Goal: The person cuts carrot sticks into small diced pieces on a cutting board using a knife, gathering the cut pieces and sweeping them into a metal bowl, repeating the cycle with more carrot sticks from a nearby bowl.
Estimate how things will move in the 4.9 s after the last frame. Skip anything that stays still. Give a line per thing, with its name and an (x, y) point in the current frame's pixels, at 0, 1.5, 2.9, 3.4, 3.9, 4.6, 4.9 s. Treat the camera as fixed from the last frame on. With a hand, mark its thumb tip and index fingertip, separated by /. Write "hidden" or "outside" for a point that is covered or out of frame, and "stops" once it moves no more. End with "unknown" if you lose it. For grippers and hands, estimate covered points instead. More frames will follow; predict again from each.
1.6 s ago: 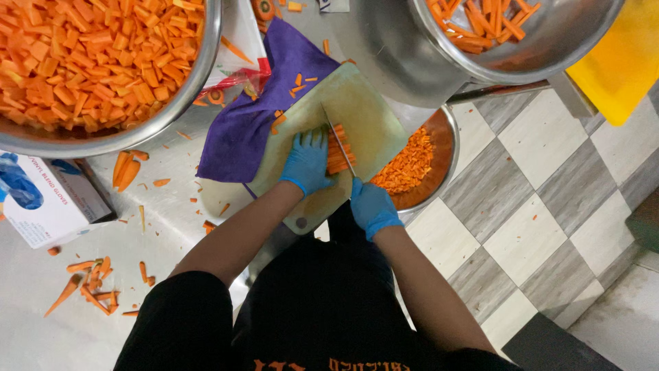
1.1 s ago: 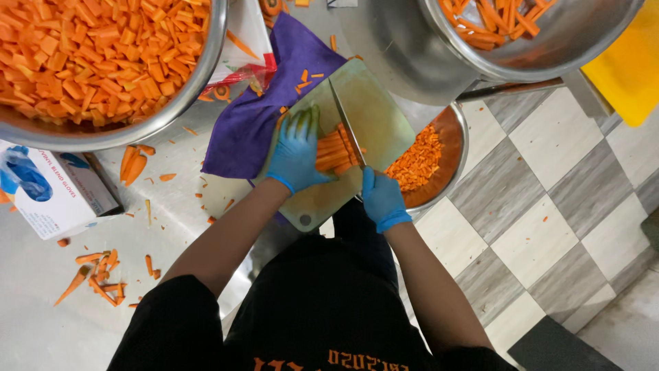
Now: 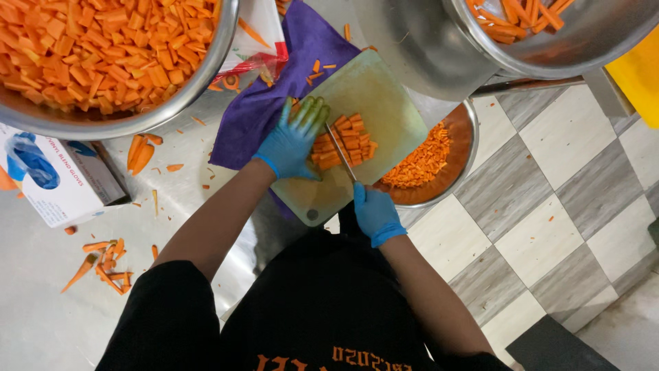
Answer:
kitchen knife: (342, 155) (331, 166) (379, 189) (405, 183) (465, 155) (476, 159) (475, 161)
left hand: (317, 181)/(323, 110) (344, 170)/(328, 118) (361, 103)/(373, 68) outside (480, 24)/(491, 8) outside outside
right hand: (358, 185)/(360, 194) (338, 187)/(341, 196) (397, 228)/(392, 234) (418, 214)/(411, 216) (476, 193)/(466, 203) (485, 198)/(473, 208) (483, 200)/(473, 210)

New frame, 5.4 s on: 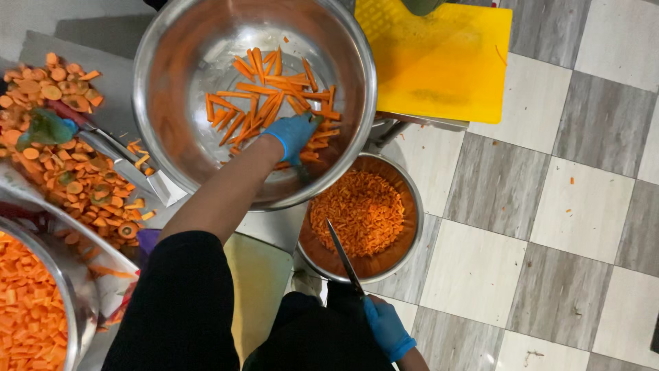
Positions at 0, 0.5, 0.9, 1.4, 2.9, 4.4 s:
kitchen knife: (346, 261) (345, 268) (360, 285) (261, 295) (213, 298) (235, 320)
bunch of carrot sticks: (317, 136) (314, 134) (198, 219) (230, 323) (204, 351) (209, 349)
left hand: (294, 162)/(317, 118) (301, 137)/(311, 122) (209, 252)/(205, 215) (237, 347)/(211, 316) (200, 337)/(178, 314) (225, 367)/(185, 341)
right hand: (366, 301)/(365, 311) (367, 308)/(363, 316) (373, 328)/(367, 342) (282, 328)/(292, 326) (225, 340)/(236, 331) (260, 355)/(271, 347)

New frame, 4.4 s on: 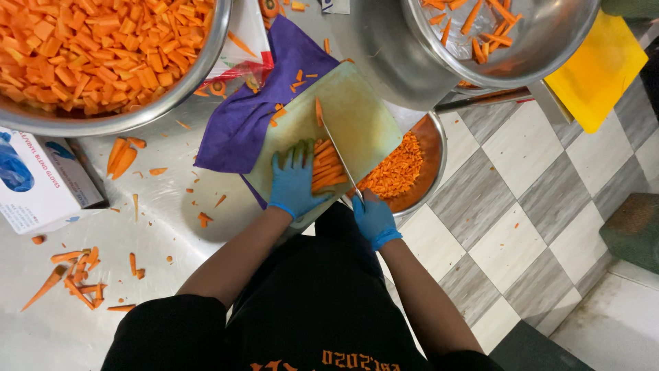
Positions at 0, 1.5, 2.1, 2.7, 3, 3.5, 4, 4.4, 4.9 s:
kitchen knife: (341, 158) (342, 159) (329, 158) (329, 164) (331, 161) (324, 169) (317, 170) (317, 171) (310, 179)
left hand: (327, 190)/(309, 144) (317, 187)/(305, 134) (312, 161)/(304, 124) (315, 180)/(322, 119) (319, 178)/(324, 116) (307, 188)/(319, 124) (309, 186)/(311, 120) (302, 193)/(303, 125) (301, 194)/(299, 132)
right hand: (355, 199)/(362, 199) (355, 198)/(358, 199) (351, 199)/(352, 199) (340, 187)/(347, 199) (343, 184)/(346, 190) (341, 196)/(344, 207) (328, 193)/(334, 196) (335, 199)/(339, 208) (321, 201)/(328, 209)

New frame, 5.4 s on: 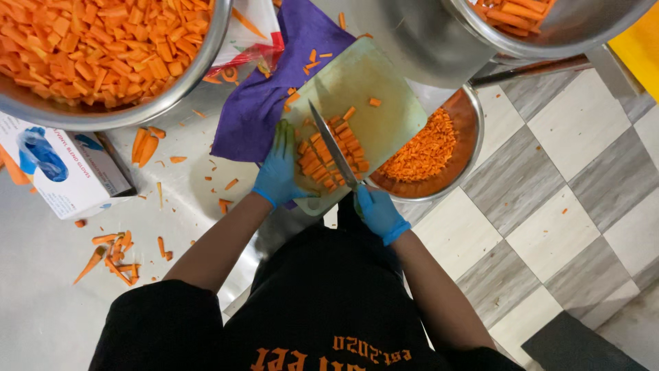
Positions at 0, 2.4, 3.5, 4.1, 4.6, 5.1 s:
kitchen knife: (334, 147) (553, 190) (387, 116) (388, 130) (385, 117) (391, 144)
bunch of carrot sticks: hidden outside (346, 140) stops
left hand: (319, 195)/(292, 124) outside (322, 173)/(304, 129) (337, 176)/(310, 123) (338, 173)/(332, 123) (339, 160)/(328, 125)
right hand: (359, 188)/(357, 204) (536, 223)/(509, 228) (381, 153)/(370, 159) (388, 171)/(383, 177) (393, 161)/(391, 164) (395, 185)/(395, 189)

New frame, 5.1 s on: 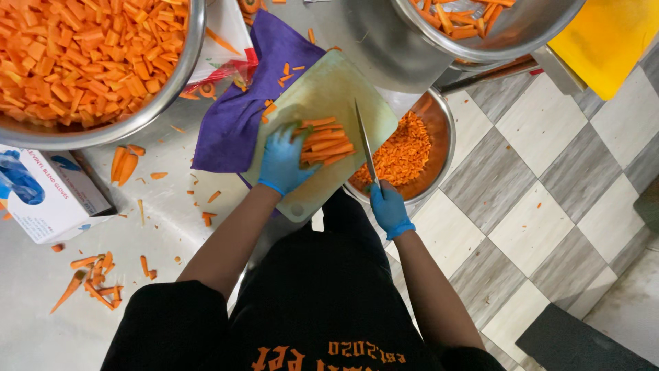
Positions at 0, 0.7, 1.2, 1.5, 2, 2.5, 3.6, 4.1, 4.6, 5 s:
kitchen knife: (367, 146) (338, 133) (338, 144) (337, 128) (342, 135) (325, 153) (321, 130) (314, 155) (311, 142) (304, 149)
left hand: (318, 164)/(304, 131) (325, 156)/(309, 99) (332, 166)/(328, 99) (325, 169)/(320, 101) (319, 165)/(312, 157) (314, 170)/(315, 111) (312, 154)/(285, 92) (306, 171)/(300, 106) (299, 166)/(286, 103) (297, 175)/(274, 118)
right hand: (374, 184)/(374, 189) (354, 177)/(357, 179) (343, 167)/(350, 175) (352, 159)/(353, 167) (357, 177)/(356, 180) (336, 179)/(343, 186) (339, 165)/(344, 172) (326, 181)/(336, 189) (327, 170)/(332, 177) (325, 184)/(331, 191)

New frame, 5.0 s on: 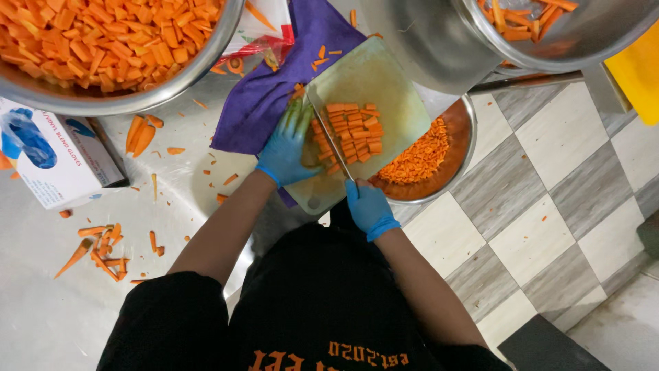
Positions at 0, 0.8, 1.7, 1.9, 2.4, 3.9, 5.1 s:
kitchen knife: (332, 142) (396, 153) (382, 174) (395, 165) (424, 172) (412, 172) (329, 158)
bunch of carrot sticks: (348, 134) (360, 132) (361, 132) (363, 127) (362, 126) (357, 131) (357, 131)
left hand: (322, 169)/(306, 107) (355, 180)/(348, 111) (332, 136)/(324, 122) (357, 162)/(359, 150) (372, 159)/(368, 143) (328, 178)/(314, 131) (318, 154)/(312, 149)
right hand: (349, 182)/(354, 189) (399, 198)/(393, 210) (392, 217)/(389, 225) (396, 209)/(389, 219) (417, 217)/(406, 226) (408, 215)/(399, 227) (346, 199)/(348, 202)

